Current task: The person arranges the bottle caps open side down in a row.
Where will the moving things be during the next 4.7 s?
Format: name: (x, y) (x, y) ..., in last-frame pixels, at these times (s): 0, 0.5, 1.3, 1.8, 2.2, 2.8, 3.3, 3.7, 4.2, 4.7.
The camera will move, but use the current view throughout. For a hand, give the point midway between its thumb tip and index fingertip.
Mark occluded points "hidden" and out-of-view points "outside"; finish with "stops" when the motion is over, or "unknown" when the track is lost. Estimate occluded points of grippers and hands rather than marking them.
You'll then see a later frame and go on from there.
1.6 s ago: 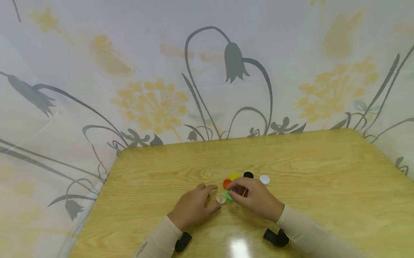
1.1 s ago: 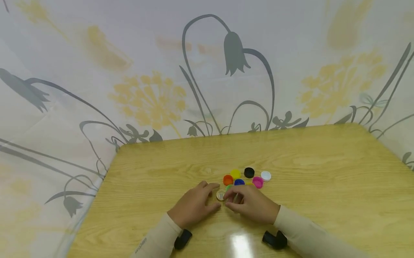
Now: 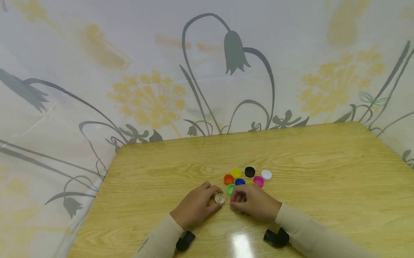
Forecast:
beige bottle cap: (220, 199) (222, 202) (228, 208) (228, 208) (228, 207) (229, 205) (228, 203) (228, 202) stops
left hand: (225, 198) (227, 202) (230, 208) (230, 209) (230, 208) (230, 206) (230, 204) (230, 203) (231, 202) (229, 195)

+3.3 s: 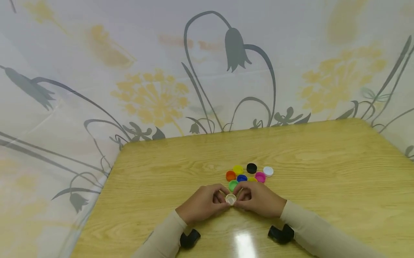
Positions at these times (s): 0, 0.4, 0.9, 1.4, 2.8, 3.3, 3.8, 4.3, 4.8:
beige bottle cap: (230, 199) (230, 198) (231, 198) (231, 195) (230, 196) (228, 199) (224, 202) (215, 204) (209, 207)
left hand: (232, 200) (232, 199) (233, 198) (231, 191) (233, 194) (232, 201) (227, 204) (218, 207) (212, 209)
right hand: (234, 200) (234, 199) (235, 199) (235, 198) (233, 197) (231, 200) (227, 202) (218, 205) (214, 208)

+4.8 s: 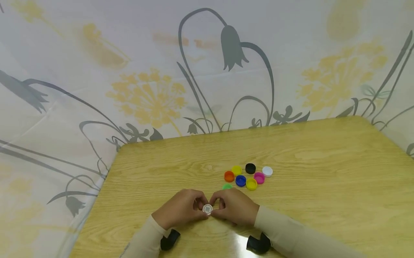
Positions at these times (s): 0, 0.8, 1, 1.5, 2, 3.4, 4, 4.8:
left hand: (211, 211) (207, 211) (208, 210) (216, 192) (223, 189) (225, 188) (226, 185) (225, 183)
right hand: (212, 210) (212, 210) (213, 210) (229, 191) (232, 189) (230, 189) (229, 183) (229, 184)

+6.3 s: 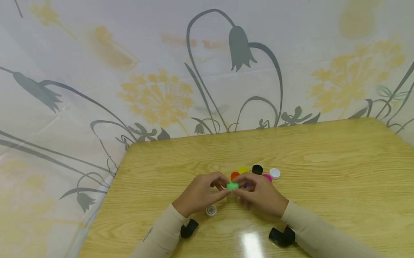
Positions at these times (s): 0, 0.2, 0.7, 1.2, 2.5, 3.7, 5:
green bottle cap: (232, 186) (232, 185) (230, 187) (228, 193) (224, 207) (223, 209) (224, 211)
left hand: (232, 188) (232, 186) (230, 187) (229, 194) (224, 209) (223, 210) (239, 189)
right hand: (233, 187) (233, 186) (232, 188) (230, 194) (225, 210) (226, 210) (255, 186)

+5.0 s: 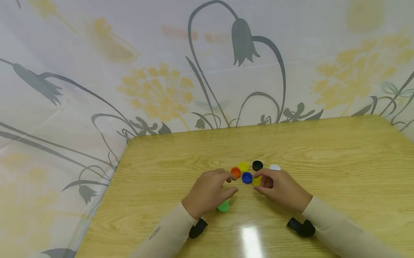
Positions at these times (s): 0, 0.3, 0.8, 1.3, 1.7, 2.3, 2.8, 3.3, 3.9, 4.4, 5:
yellow bottle cap: (257, 181) (257, 181) (258, 184) (253, 185) (253, 184) (251, 181) (250, 182) (249, 182) (251, 185) (246, 192) (241, 195)
left hand: (239, 185) (249, 185) (252, 188) (253, 185) (251, 183) (250, 180) (249, 181) (249, 184) (250, 189) (243, 195) (240, 196)
right hand: (255, 183) (258, 180) (257, 184) (254, 187) (254, 186) (254, 183) (252, 184) (253, 180) (252, 185) (248, 190) (243, 195)

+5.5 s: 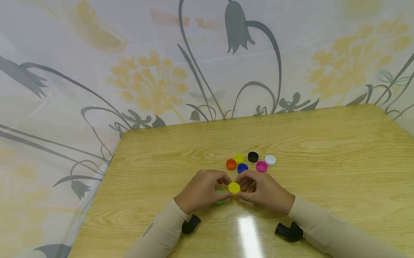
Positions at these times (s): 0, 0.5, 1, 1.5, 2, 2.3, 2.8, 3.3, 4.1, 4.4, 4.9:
yellow bottle cap: (234, 188) (232, 194) (231, 196) stops
left hand: (234, 190) (231, 196) (230, 198) (231, 198) (232, 198) (231, 199) (233, 190) (238, 173) (238, 171) stops
right hand: (237, 190) (234, 196) (234, 198) (235, 198) (235, 197) (241, 182) (245, 168) (245, 169) (244, 172) (243, 170) (240, 169)

